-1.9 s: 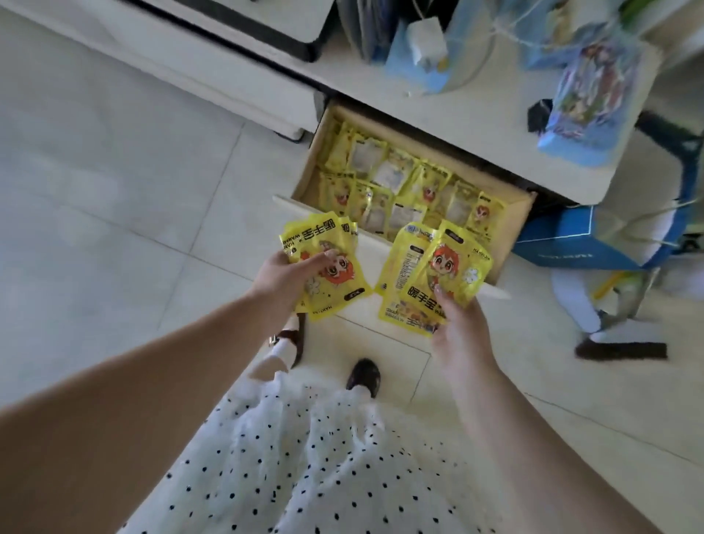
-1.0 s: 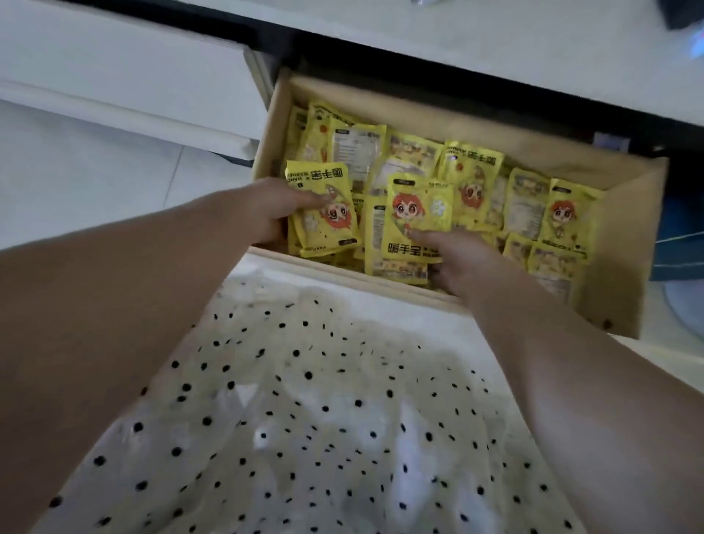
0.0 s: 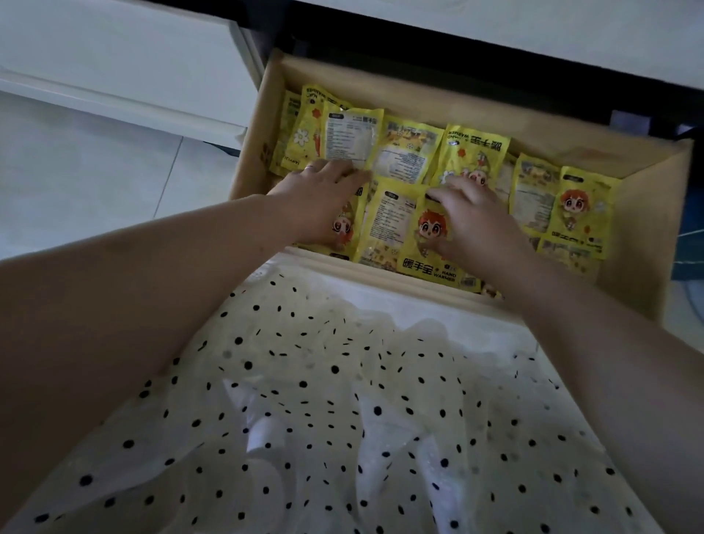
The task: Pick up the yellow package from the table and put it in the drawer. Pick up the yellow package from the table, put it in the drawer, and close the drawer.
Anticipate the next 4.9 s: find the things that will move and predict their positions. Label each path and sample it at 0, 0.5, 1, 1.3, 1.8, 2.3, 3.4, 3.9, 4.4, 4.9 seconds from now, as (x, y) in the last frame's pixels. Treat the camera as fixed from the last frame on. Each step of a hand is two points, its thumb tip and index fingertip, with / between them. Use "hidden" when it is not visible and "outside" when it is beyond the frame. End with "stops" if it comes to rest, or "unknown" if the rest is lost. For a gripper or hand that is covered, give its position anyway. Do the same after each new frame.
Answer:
left hand: (341, 245)/(368, 167) (337, 236)/(353, 156) (349, 245)/(379, 176) (364, 184)/(350, 139) unknown
right hand: (424, 239)/(430, 188) (417, 245)/(417, 178) (415, 254)/(404, 197) (412, 214)/(419, 173) unknown

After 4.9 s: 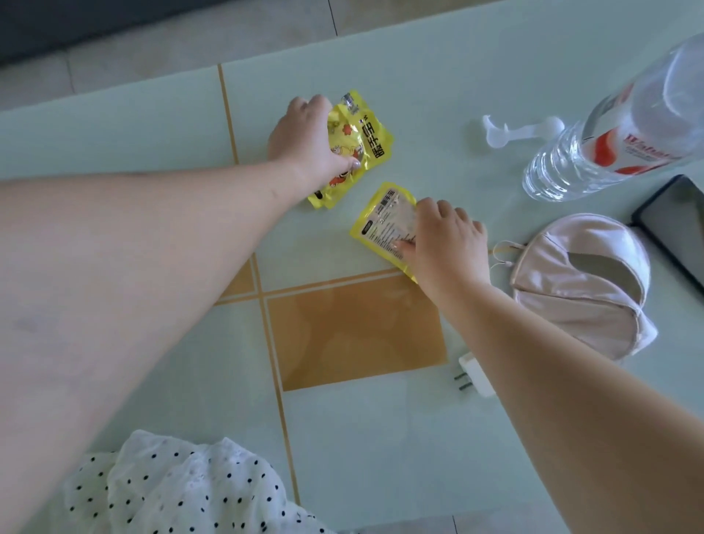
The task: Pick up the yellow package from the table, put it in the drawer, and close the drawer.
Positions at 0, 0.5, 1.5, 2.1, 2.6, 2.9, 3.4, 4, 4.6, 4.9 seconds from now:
small bunch of yellow hand-warmer packets: (348, 149) (332, 273) outside outside outside outside outside outside outside outside
yellow packet with white label: (394, 229) (435, 314) outside outside outside outside outside outside outside outside
left hand: (361, 160)/(326, 113) (341, 248)/(320, 238) outside outside outside outside outside outside outside outside
right hand: (402, 233)/(420, 213) (430, 297)/(435, 301) outside outside outside outside outside outside outside outside

